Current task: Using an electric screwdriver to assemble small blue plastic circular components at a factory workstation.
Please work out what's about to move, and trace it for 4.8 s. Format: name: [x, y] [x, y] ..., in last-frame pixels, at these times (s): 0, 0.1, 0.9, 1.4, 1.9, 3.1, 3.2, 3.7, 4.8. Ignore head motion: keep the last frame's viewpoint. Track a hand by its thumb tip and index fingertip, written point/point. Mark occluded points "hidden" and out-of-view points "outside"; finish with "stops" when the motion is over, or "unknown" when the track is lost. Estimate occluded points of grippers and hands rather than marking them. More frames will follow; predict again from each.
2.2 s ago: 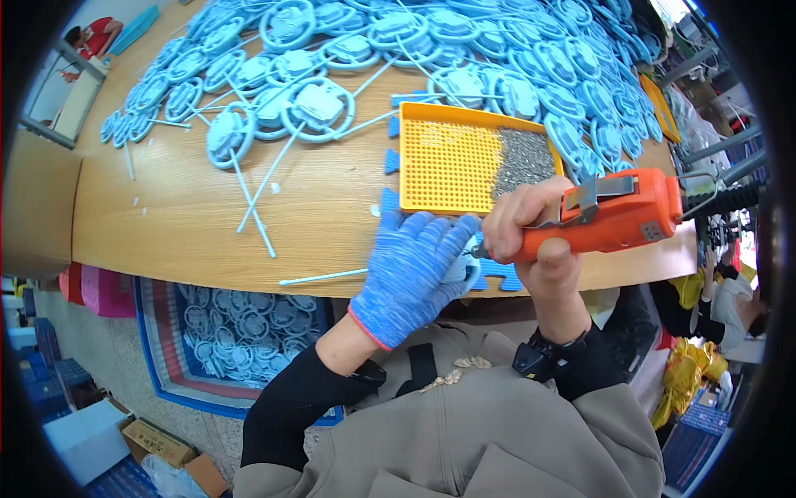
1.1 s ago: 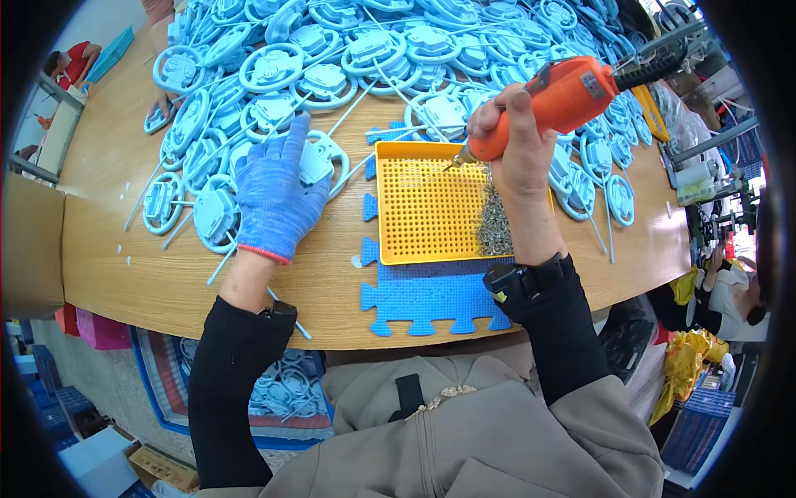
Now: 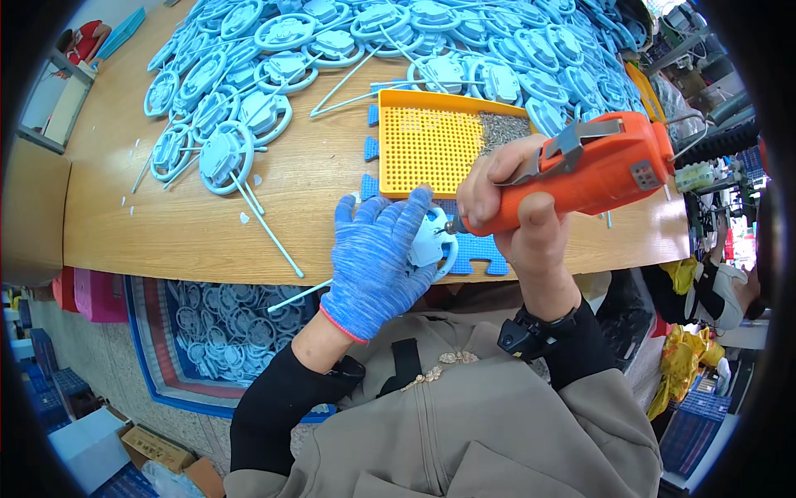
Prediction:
orange electric screwdriver: [572, 174] [571, 176] [560, 79] [527, 57] [525, 56] [552, 151] [557, 153] [580, 129] [582, 87]
blue plastic wheel with rod: [420, 244] [420, 243] [275, 298] hidden hidden hidden hidden hidden hidden
blue plastic wheel with rod: [225, 157] [225, 157] [225, 157] [228, 150] [403, 239] [414, 236] [414, 234] [276, 307] hidden
left hand: [434, 258]/[423, 189] [434, 259]/[424, 190] [291, 309]/[266, 235] [254, 177]/[226, 117] [400, 282]/[435, 244] [436, 249]/[417, 187] [435, 251]/[421, 193] [310, 314]/[283, 255] [265, 57]/[236, 27]
right hand: [540, 206]/[495, 170] [533, 202]/[493, 170] [532, 74]/[514, 71] [499, 41]/[488, 50] [500, 41]/[486, 56] [487, 189]/[466, 158] [458, 195]/[458, 159] [587, 148]/[522, 121] [557, 80]/[540, 79]

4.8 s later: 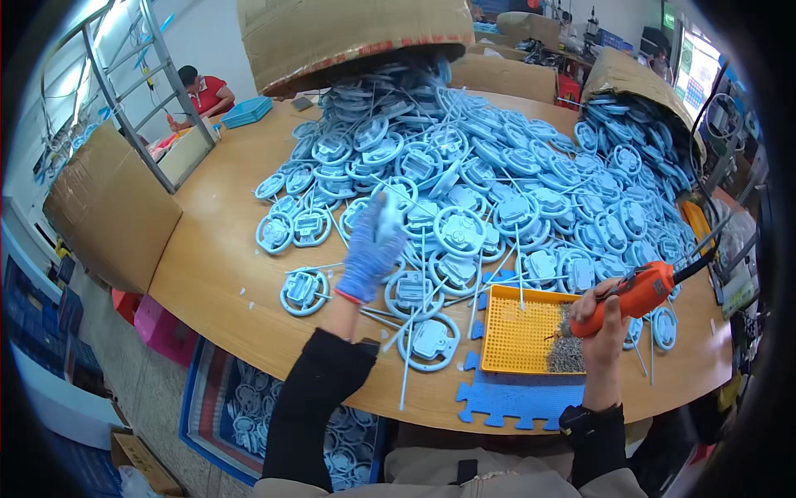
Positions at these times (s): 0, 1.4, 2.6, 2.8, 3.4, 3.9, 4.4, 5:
orange electric screwdriver: [628, 299] [629, 312] [603, 273] [598, 271] [595, 269] [598, 274] [604, 369] [589, 370]
blue plastic wheel with rod: [386, 214] [331, 278] [333, 285] stops
blue plastic wheel with rod: [428, 341] [428, 341] [426, 342] [428, 341] [475, 400] [491, 403] [497, 401] [497, 404]
left hand: [403, 234]/[380, 195] [307, 276]/[322, 263] [424, 368]/[436, 333] [425, 357]/[444, 321] [479, 420]/[494, 381] [495, 422]/[500, 372] [504, 419]/[499, 367] [515, 413]/[506, 370]
right hand: [611, 300]/[602, 292] [610, 314]/[604, 305] [582, 273]/[577, 265] [578, 271]/[575, 266] [576, 265]/[574, 263] [580, 270]/[578, 264] [583, 395]/[560, 366] [561, 403]/[548, 380]

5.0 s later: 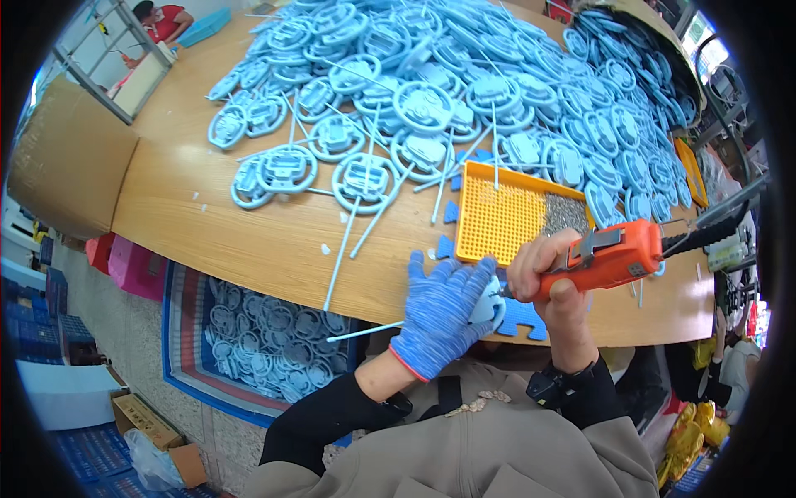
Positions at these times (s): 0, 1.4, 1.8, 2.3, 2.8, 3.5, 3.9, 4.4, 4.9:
orange electric screwdriver: [595, 259] [603, 153] [592, 149] [591, 153] [626, 219] [592, 272] [746, 286] [722, 244] [734, 224]
blue plastic wheel with rod: [423, 152] [415, 166] [455, 286] [466, 301] [468, 299] [466, 313] [310, 339] hidden hidden
left hand: [497, 316]/[486, 261] [422, 177]/[409, 111] [467, 313]/[482, 262] [484, 319]/[497, 273] [481, 320]/[476, 257] [479, 321]/[481, 269] [335, 349]/[319, 289] [521, 130]/[540, 86] [588, 171]/[596, 120]
right hand: [564, 296]/[542, 269] [573, 157]/[559, 149] [567, 152]/[555, 153] [561, 150]/[553, 155] [637, 242]/[594, 200] [504, 292]/[514, 274] [656, 299]/[643, 268] [659, 257]/[670, 248] [678, 266]/[689, 260]

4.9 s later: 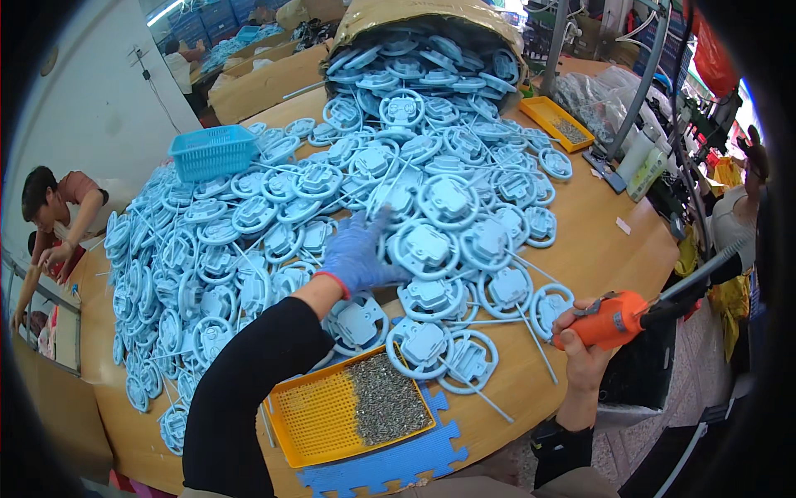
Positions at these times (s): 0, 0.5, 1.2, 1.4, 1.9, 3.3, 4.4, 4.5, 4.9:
orange electric screwdriver: [606, 321] [612, 330] [466, 386] stops
blue plastic wheel with rod: [219, 428] [219, 428] [219, 428] [219, 428] [219, 428] [219, 428] [219, 428] [279, 456] [248, 442]
blue plastic basket: [214, 152] [214, 152] [214, 152] [214, 152] [214, 152] [225, 147] [305, 199] [300, 212] [305, 224]
left hand: [401, 279]/[383, 207] [474, 240]/[459, 187] [446, 319]/[442, 286] [429, 304]/[422, 258] [187, 424]/[160, 411] [186, 270]/[177, 241] [260, 472]/[237, 442] [295, 489]/[282, 465] [295, 468]/[266, 440]
right hand: [558, 334]/[579, 302] [545, 348]/[571, 302] [561, 317]/[577, 277] [553, 276]/[564, 244] [391, 485]/[362, 456] [244, 183]/[251, 172] [351, 255]/[353, 237] [338, 263]/[336, 237] [340, 450]/[318, 421]

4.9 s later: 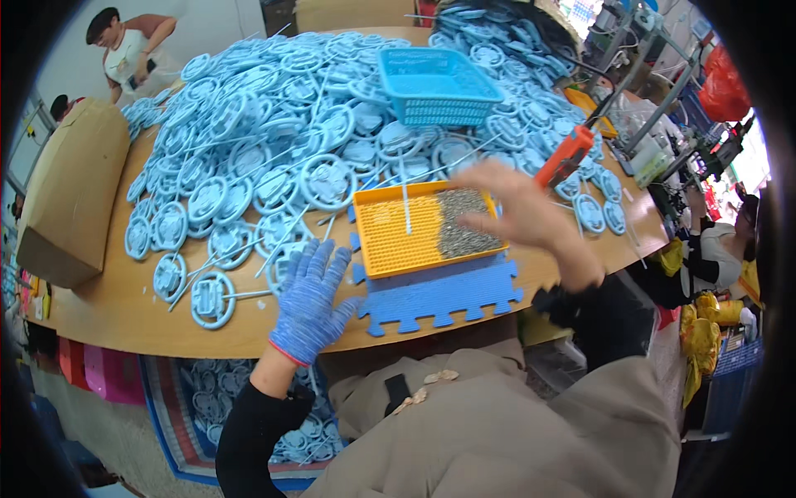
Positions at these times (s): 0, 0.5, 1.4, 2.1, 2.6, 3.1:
orange electric screwdriver: [566, 156] [589, 158] [451, 214] [507, 162] [491, 160] [413, 222]
blue plastic wheel with rod: hidden [637, 218] [637, 218] [637, 218] [628, 215] [631, 148]
left hand: [350, 300]/[342, 246] [383, 259]/[362, 224] [457, 191]/[445, 178] [487, 219]/[482, 206] [461, 216]/[460, 209] [440, 235]/[428, 227]
right hand: [463, 221]/[455, 183] [553, 175]/[557, 161] [557, 236]/[573, 198] [618, 176]/[621, 176] [583, 212]/[608, 189] [643, 130]/[643, 136]

